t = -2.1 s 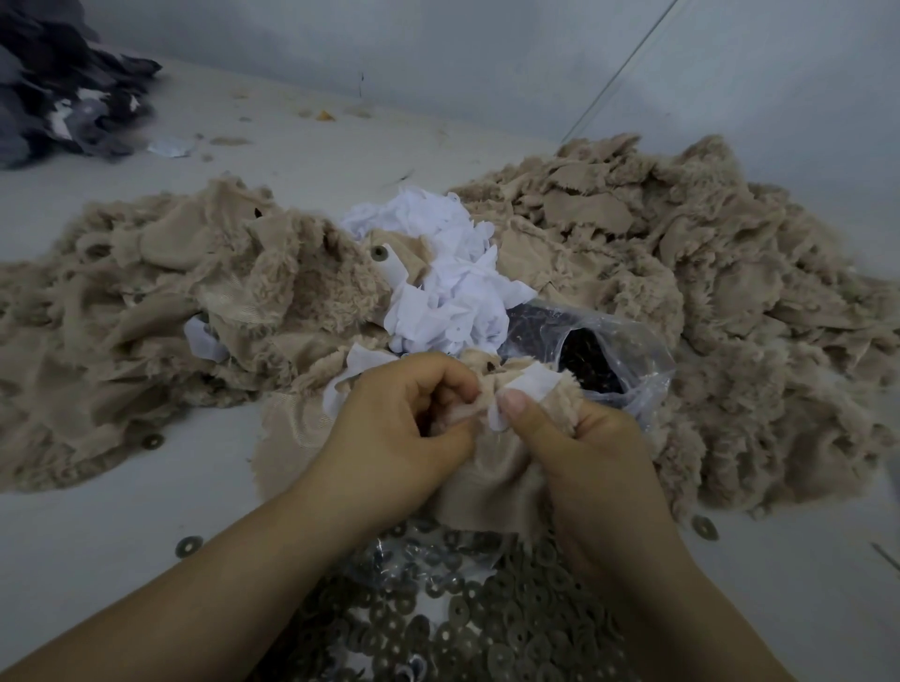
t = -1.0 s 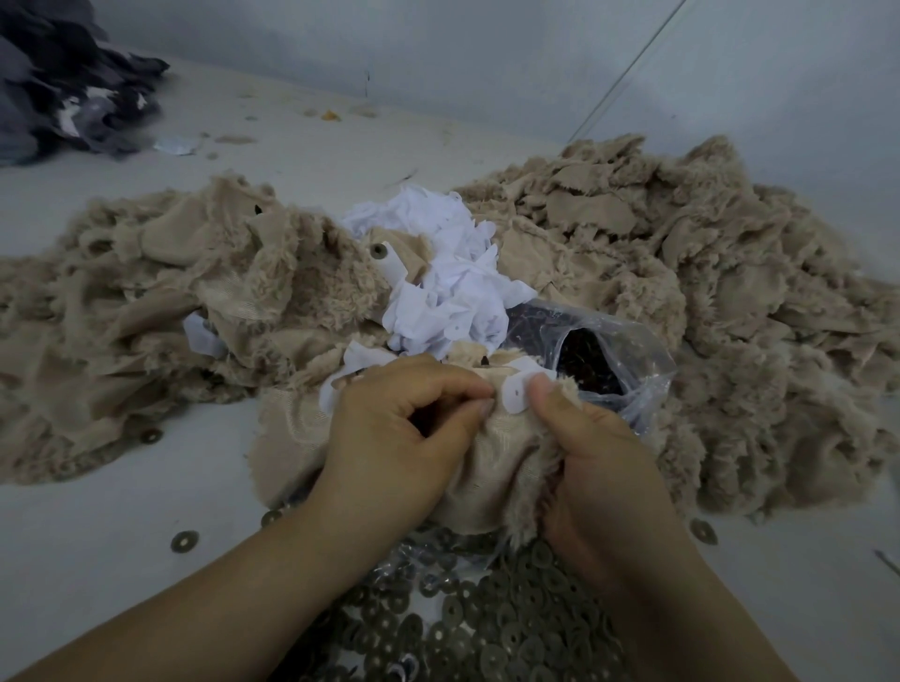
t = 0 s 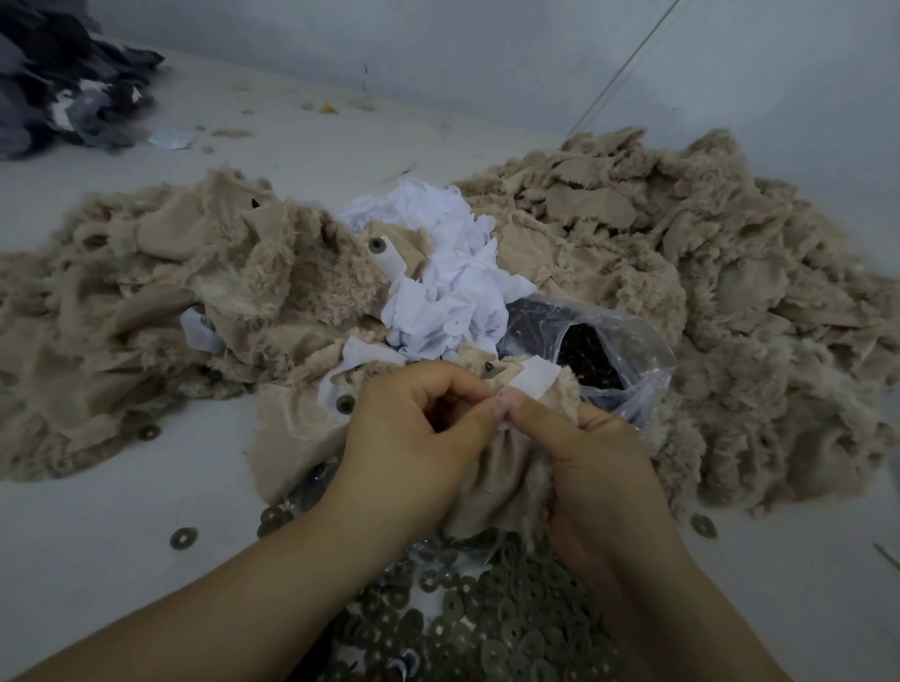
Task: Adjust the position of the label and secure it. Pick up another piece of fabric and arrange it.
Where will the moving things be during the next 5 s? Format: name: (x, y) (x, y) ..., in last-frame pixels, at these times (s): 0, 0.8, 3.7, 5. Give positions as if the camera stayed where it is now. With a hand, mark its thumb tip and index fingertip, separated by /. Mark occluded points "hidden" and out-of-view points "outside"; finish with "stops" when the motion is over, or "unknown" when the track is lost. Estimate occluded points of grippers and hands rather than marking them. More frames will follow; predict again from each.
beige plush fabric piece: (509, 457) (507, 463) (407, 508) (426, 488)
white label strip: (530, 381) (527, 390) (421, 469) hidden
left hand: (504, 397)/(505, 408) (493, 411)/(490, 426) (398, 465)/(420, 472) (408, 433)/(440, 450)
right hand: (504, 402)/(482, 405) (499, 409)/(489, 423) (456, 553)/(452, 527) (463, 461)/(455, 455)

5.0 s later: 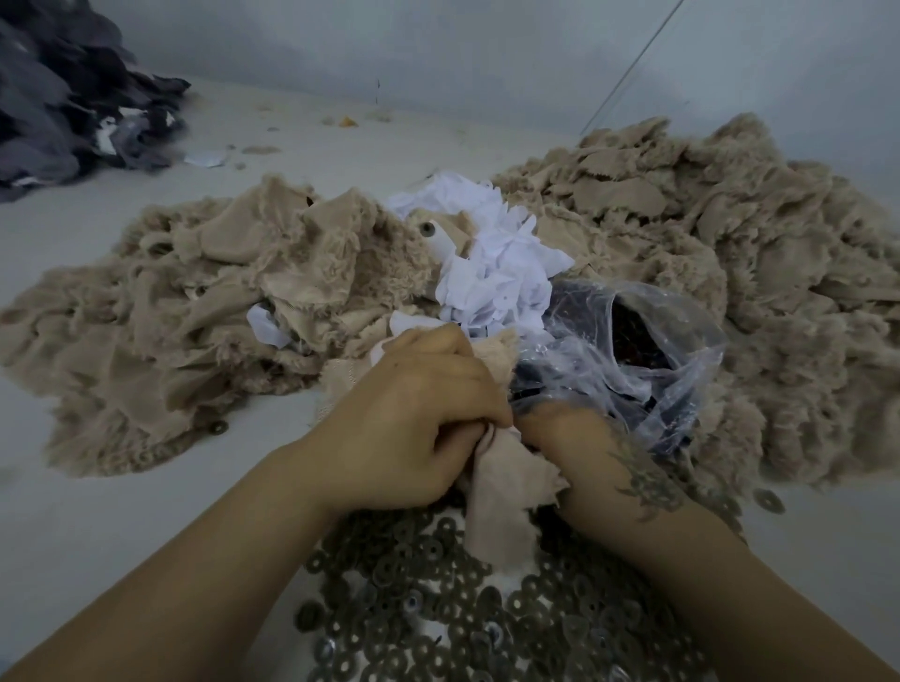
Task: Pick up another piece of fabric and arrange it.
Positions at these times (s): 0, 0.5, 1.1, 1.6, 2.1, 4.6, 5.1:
beige plush fabric piece: (499, 464) (525, 466) (530, 479) (524, 471) (520, 480) (412, 267) (412, 267)
white label strip: hidden hidden (522, 438) (501, 415) (500, 419) (449, 264) (449, 264)
small dark washer: hidden (525, 386) (517, 412) hidden hidden (440, 280) (440, 280)
left hand: (477, 412)/(510, 427) (497, 411)/(510, 413) (506, 422)/(510, 418) (498, 400)/(492, 388) (499, 401)/(503, 382) (537, 408)/(527, 410) (581, 426)/(575, 431)
right hand: (516, 447)/(506, 442) (531, 401)/(522, 384) (516, 404)/(495, 411) (512, 397)/(492, 385) (507, 407)/(494, 416) unknown

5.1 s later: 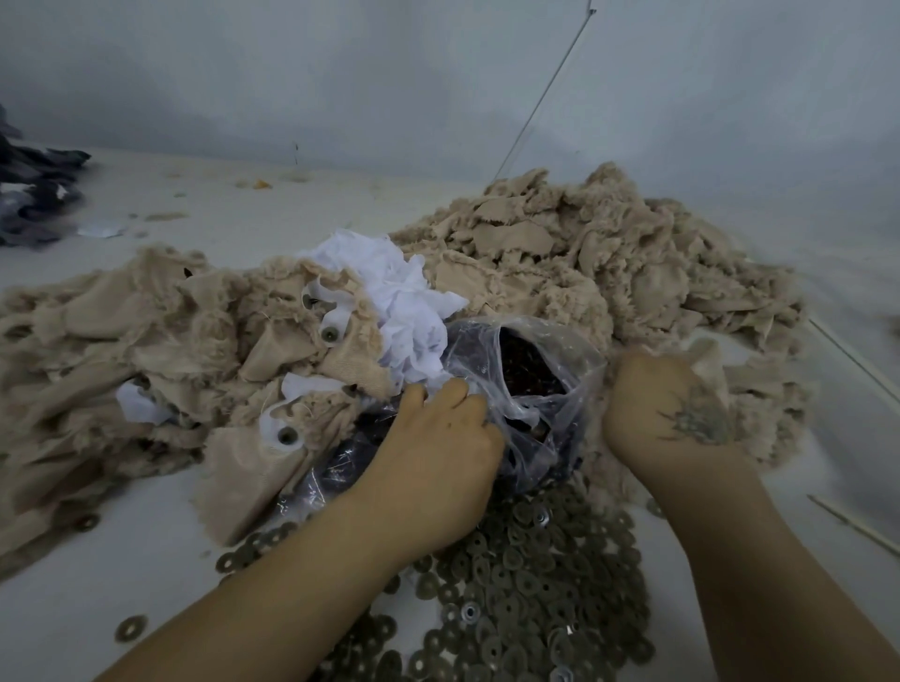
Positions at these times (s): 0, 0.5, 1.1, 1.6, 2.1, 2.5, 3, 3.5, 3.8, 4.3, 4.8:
beige plush fabric piece: (626, 422) (450, 364) (405, 418) (414, 435) (465, 457) (460, 466) (436, 427) (423, 439) (420, 451) stops
left hand: (479, 462)/(468, 469) (495, 424)/(456, 349) (380, 388)/(403, 374) (373, 405)/(403, 370) (404, 445)/(418, 368) (408, 444)/(386, 480) (374, 427)/(347, 467) (389, 429)/(370, 459) (402, 413)/(386, 449) (387, 402)/(386, 448) (395, 403)/(394, 448)
right hand: (621, 377)/(628, 359) (481, 362)/(460, 332) (371, 481)/(364, 433) (439, 382)/(438, 425) (478, 373)/(443, 396) (477, 376)/(428, 400) (436, 403)/(417, 397) (421, 405)/(383, 406) (424, 407)/(392, 411) (416, 413)/(401, 402) (414, 423)/(379, 415)

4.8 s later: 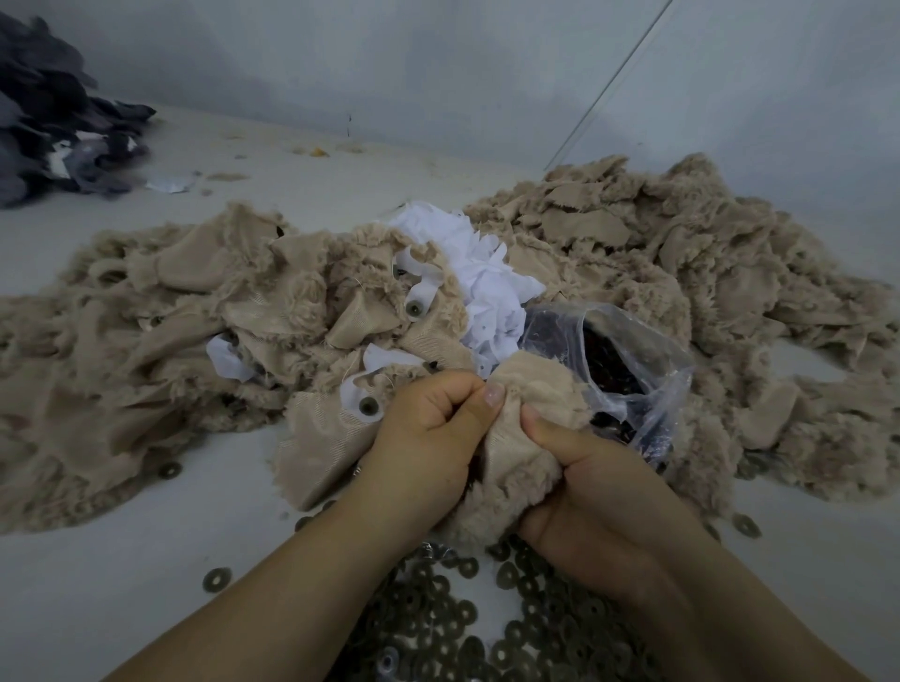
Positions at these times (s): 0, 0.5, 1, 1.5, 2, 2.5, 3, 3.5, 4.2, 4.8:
beige plush fabric piece: (517, 443) (509, 448) (506, 447) (526, 459) (518, 466) stops
left hand: (497, 384)/(486, 431) (484, 370)/(473, 423) (486, 364)/(480, 417) (520, 393)/(499, 436) (497, 384)/(491, 428) (500, 392)/(487, 436) (497, 391)/(491, 438) (483, 389)/(469, 440) (499, 402)/(483, 442) (502, 394)/(501, 430)
right hand: (515, 407)/(469, 394) (514, 410)/(463, 398) (519, 399)/(475, 392) (542, 392)/(501, 398) (516, 399)/(470, 411) (533, 383)/(482, 398) (517, 429)/(494, 426) (521, 411)/(486, 401) (531, 397)/(497, 397) (532, 386)/(486, 393)

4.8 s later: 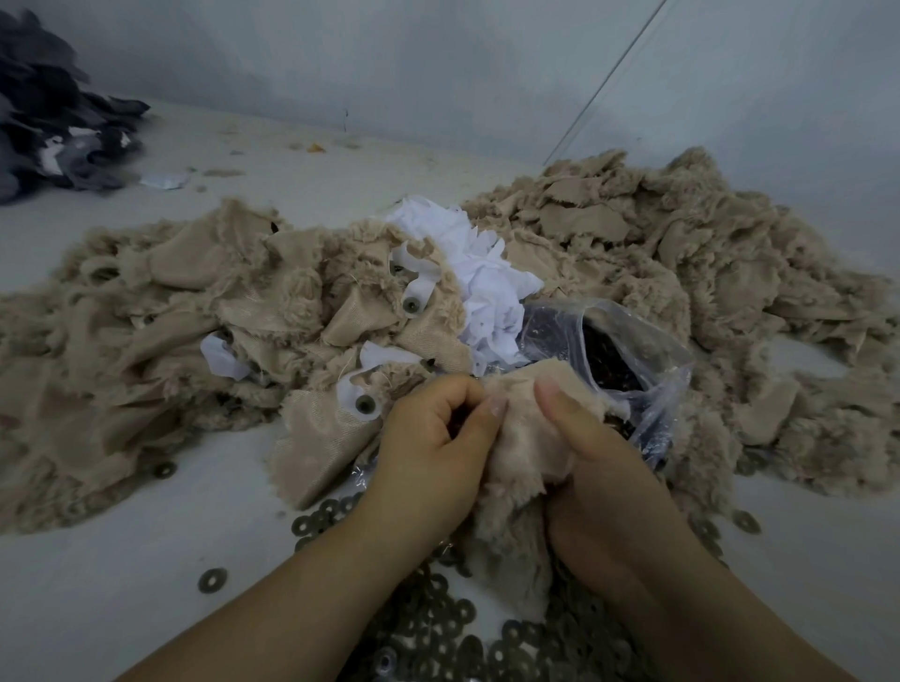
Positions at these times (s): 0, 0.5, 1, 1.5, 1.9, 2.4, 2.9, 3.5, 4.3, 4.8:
left hand: (500, 392)/(499, 428) (503, 392)/(501, 417) (496, 394)/(497, 423) (501, 397)/(500, 422) (499, 393)/(497, 424) (497, 396)/(499, 421) (487, 385)/(494, 410) (507, 401)/(503, 417) (504, 408)/(491, 430) (494, 396)/(499, 414)
right hand: (530, 382)/(484, 390) (516, 407)/(485, 390) (609, 368)/(600, 347) (611, 399)/(606, 360) (613, 413)/(606, 414) (615, 418)/(608, 416) (580, 444)/(587, 452) (519, 421)/(505, 390) (514, 411)/(509, 418) (521, 403)/(512, 385)

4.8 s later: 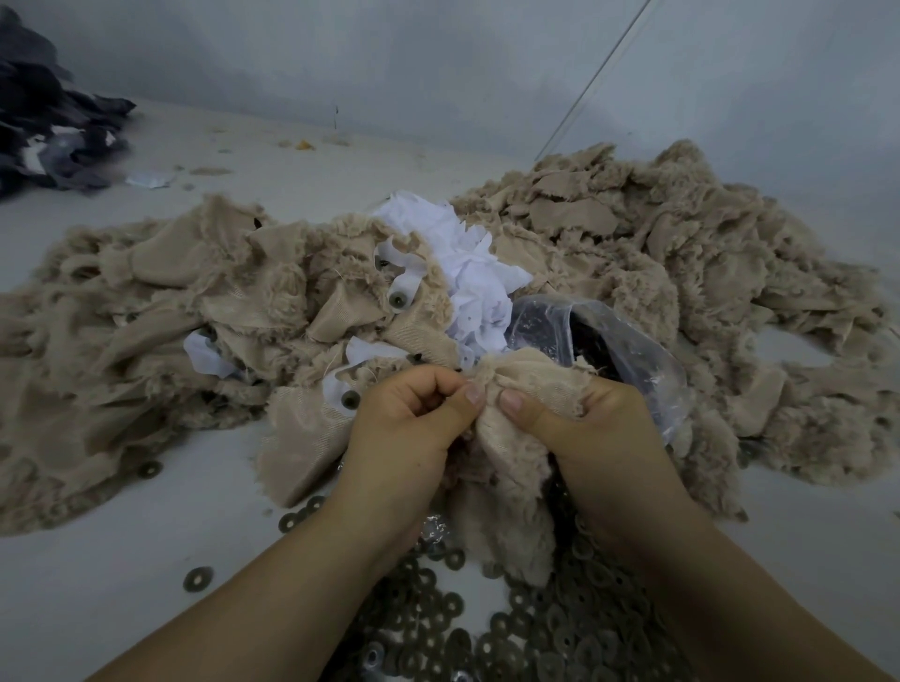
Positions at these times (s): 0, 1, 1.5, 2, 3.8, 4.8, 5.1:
beige plush fabric piece: (512, 453) (508, 451) (509, 457) (510, 456) (529, 461) (537, 460) (520, 473)
left hand: (480, 389)/(485, 407) (490, 382)/(489, 408) (499, 393)/(485, 412) (490, 393)/(479, 416) (505, 435)/(533, 435) (506, 440)/(537, 440) (504, 433)/(533, 428)
right hand: (507, 396)/(499, 378) (505, 391)/(495, 379) (500, 391)/(509, 412) (502, 401)/(499, 401) (573, 458)/(601, 471) (557, 362)/(567, 386) (512, 380)/(488, 405)

